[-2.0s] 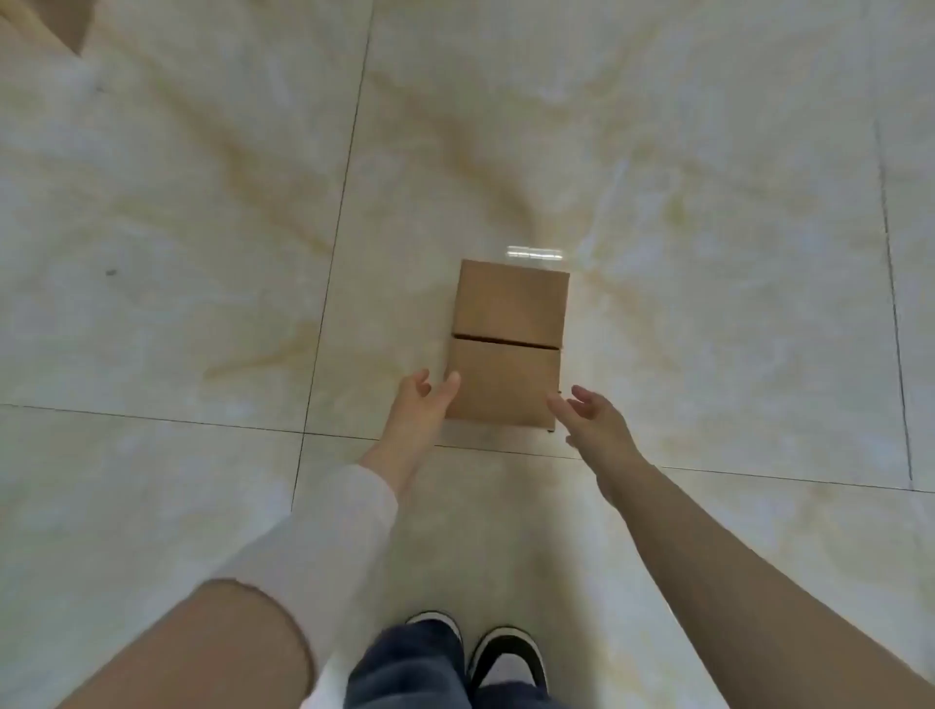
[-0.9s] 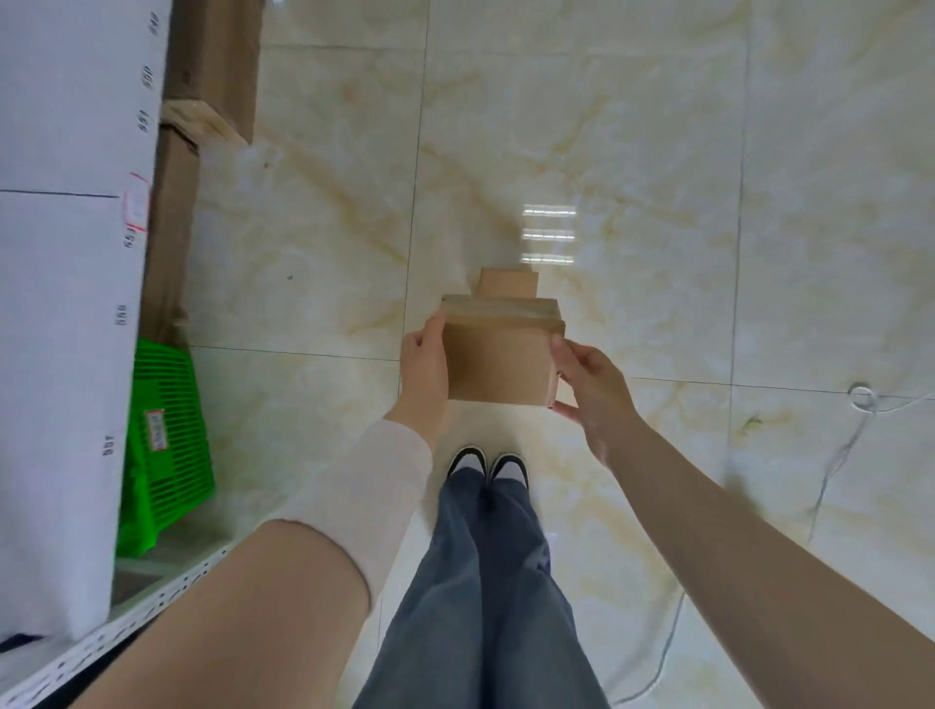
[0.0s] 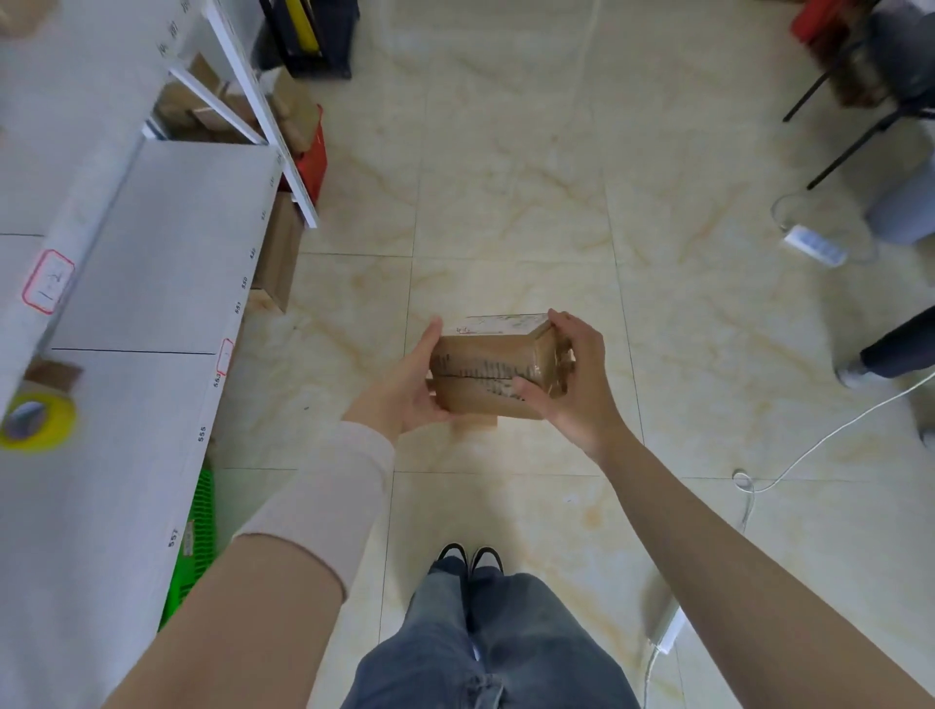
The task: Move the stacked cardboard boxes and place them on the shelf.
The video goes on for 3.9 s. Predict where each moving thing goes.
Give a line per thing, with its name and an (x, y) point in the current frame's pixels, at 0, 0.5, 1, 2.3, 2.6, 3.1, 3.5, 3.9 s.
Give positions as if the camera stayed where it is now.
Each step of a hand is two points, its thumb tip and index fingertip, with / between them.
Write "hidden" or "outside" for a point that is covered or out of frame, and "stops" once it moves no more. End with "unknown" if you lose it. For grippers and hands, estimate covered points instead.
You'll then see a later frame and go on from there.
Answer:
small cardboard box with shipping label marked 济南: (497, 368) (502, 345) (504, 386) (587, 301) (679, 244) (756, 110) outside outside
left hand: (447, 317)/(461, 345) (449, 345)/(450, 319) (490, 382)/(503, 332) (556, 294)/(542, 266) (654, 234)/(637, 217) (739, 99)/(714, 97) outside outside
right hand: (511, 384)/(547, 312) (533, 354)/(550, 330) (529, 354)/(512, 309) (644, 310)/(627, 285) (734, 244)/(710, 235) (807, 90)/(769, 108) outside outside

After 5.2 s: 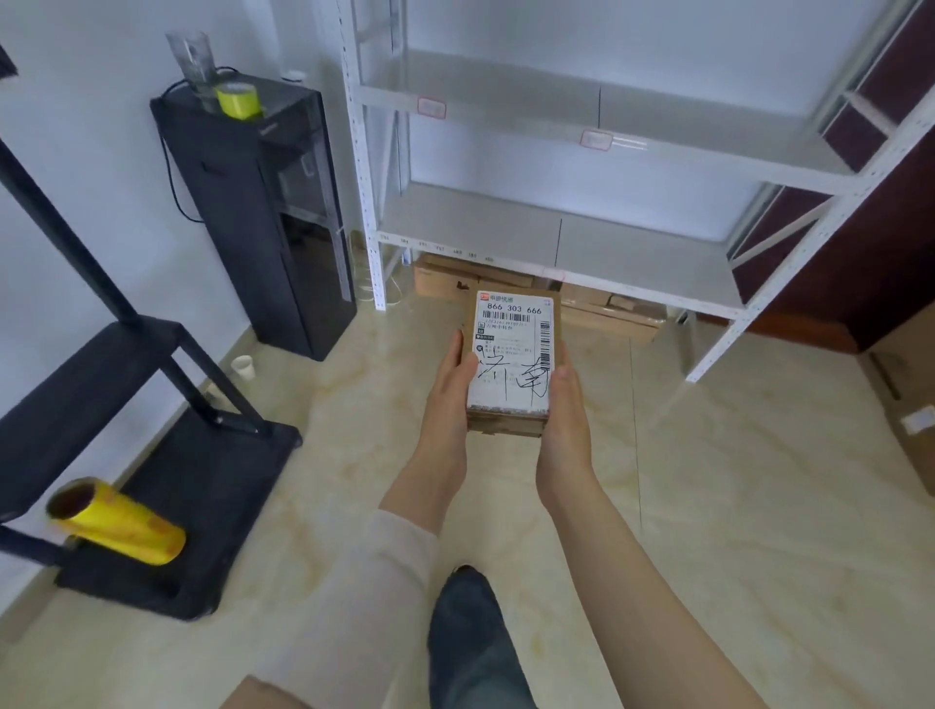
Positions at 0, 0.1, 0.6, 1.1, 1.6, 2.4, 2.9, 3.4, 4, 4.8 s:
small cardboard box with shipping label marked 济南: (513, 360) (501, 282) (445, 131) (431, 86) (447, 54) (440, 49) (442, 51) (448, 48) (447, 42) hidden
left hand: (475, 353)/(462, 322) (470, 277)/(463, 255) (425, 127)/(418, 127) (419, 86)/(415, 88) (438, 50)/(435, 58) (427, 49)/(426, 58) (436, 77)/(430, 62) (443, 72)/(437, 56) (419, 68)/(408, 61) (341, 275)/(331, 282)
right hand: (555, 365)/(552, 338) (538, 291)/(535, 273) (467, 133)/(469, 131) (450, 91)/(454, 92) (462, 61)/(463, 65) (449, 57)/(460, 64) (442, 80)/(457, 73) (450, 75)/(464, 67) (446, 70)/(464, 65) (353, 262)/(348, 272)

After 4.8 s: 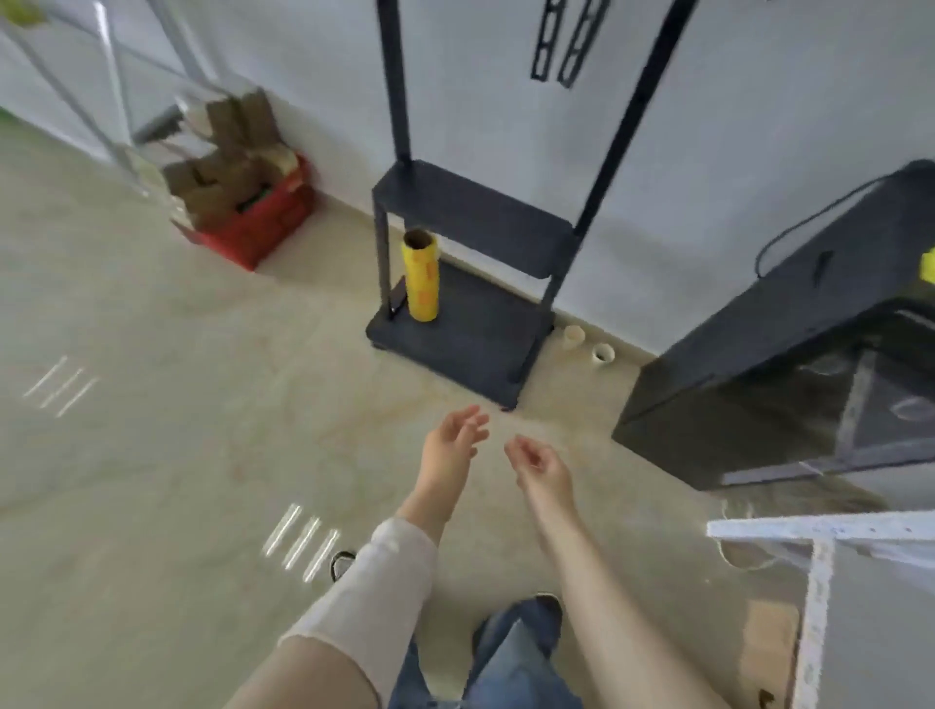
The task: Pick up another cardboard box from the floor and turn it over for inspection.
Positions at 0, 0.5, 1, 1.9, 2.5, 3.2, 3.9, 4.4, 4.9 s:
left hand: (473, 422)/(480, 410) (23, 429)/(45, 416) outside outside outside outside outside outside outside
right hand: (505, 444)/(510, 439) (44, 392)/(71, 393) outside outside outside outside outside outside outside

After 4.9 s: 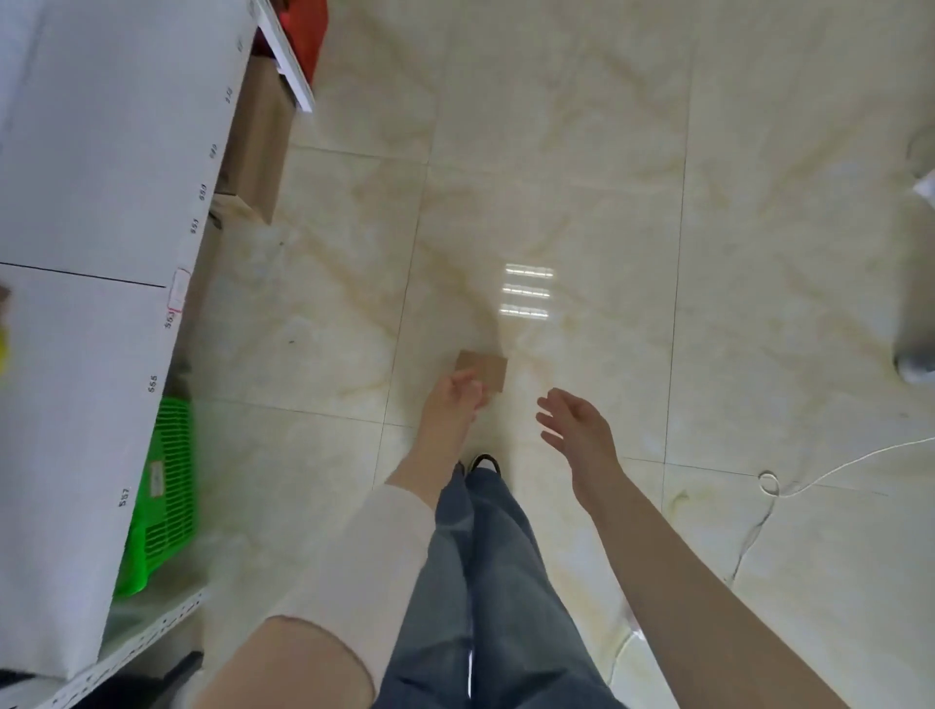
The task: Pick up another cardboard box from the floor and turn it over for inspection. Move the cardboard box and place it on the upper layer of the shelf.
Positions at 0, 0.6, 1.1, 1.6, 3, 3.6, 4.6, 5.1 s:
small cardboard box with shipping label marked 青岛: (482, 371) (482, 373) (489, 373) (515, 319) (532, 293) (548, 242) (553, 248) (567, 275)
left hand: (479, 384)/(478, 370) (468, 366)/(459, 361) (471, 348)/(464, 362) (478, 288)/(460, 278) (470, 255)/(437, 184) (512, 260)/(484, 196) (499, 251)/(486, 202) (518, 277)/(505, 230)
right hand: (547, 396)/(545, 394) (496, 369)/(505, 370) (506, 369)/(514, 367) (593, 308)/(562, 313) (590, 315)/(600, 234) (595, 263)/(633, 190) (629, 287)/(635, 230) (636, 306)/(639, 259)

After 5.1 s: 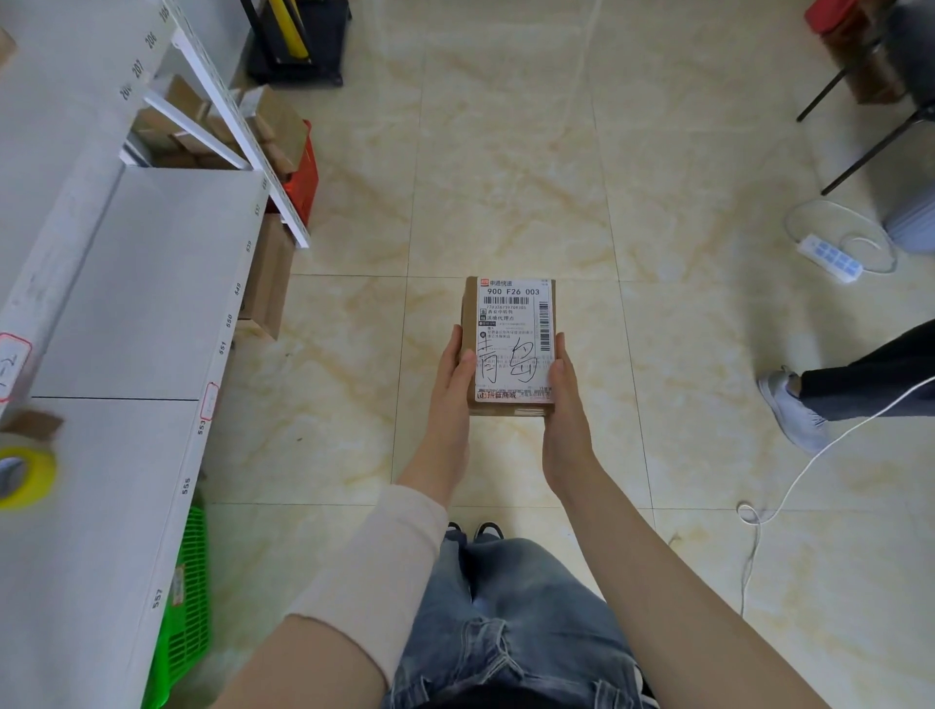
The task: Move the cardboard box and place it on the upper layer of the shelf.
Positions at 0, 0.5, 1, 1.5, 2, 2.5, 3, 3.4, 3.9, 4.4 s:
small cardboard box with shipping label marked 青岛: (510, 345) (531, 280) (491, 60) outside outside outside outside outside outside outside
left hand: (479, 349)/(469, 323) (512, 270)/(495, 265) (466, 53)/(459, 54) outside outside outside outside outside outside outside
right hand: (549, 357)/(550, 331) (566, 288)/(566, 271) (516, 54)/(520, 58) outside outside outside outside outside outside outside

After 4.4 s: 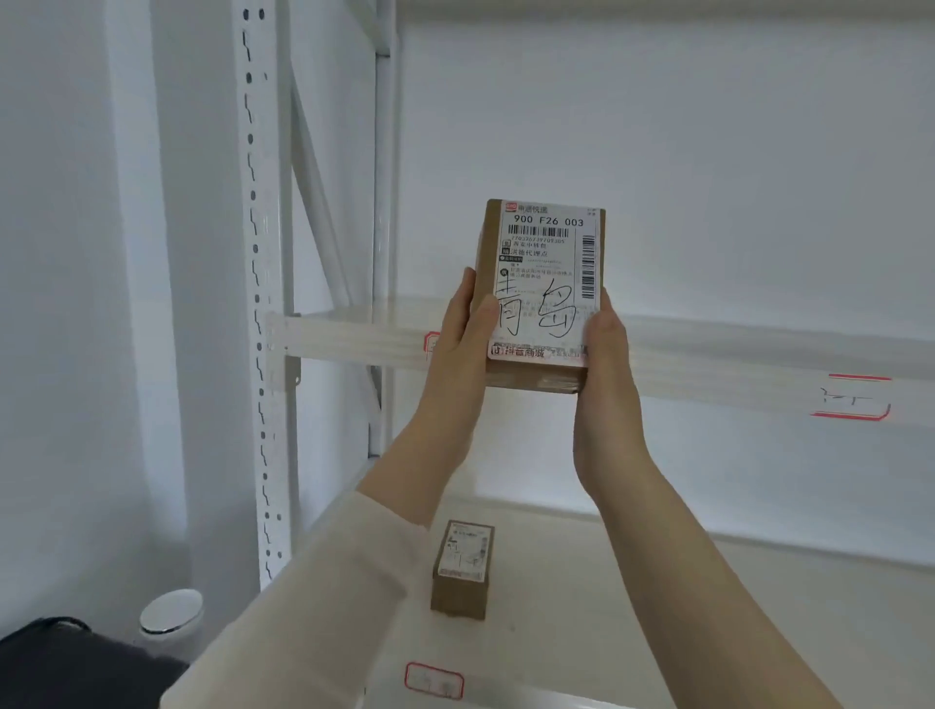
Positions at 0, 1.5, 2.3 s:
small cardboard box with shipping label marked 青岛: (541, 295) (489, 301) (499, 296)
left hand: (503, 295)/(482, 264) (482, 291)/(467, 273) (490, 301)/(484, 292)
right hand: (594, 307)/(586, 278) (490, 288)/(525, 267) (509, 304)/(508, 296)

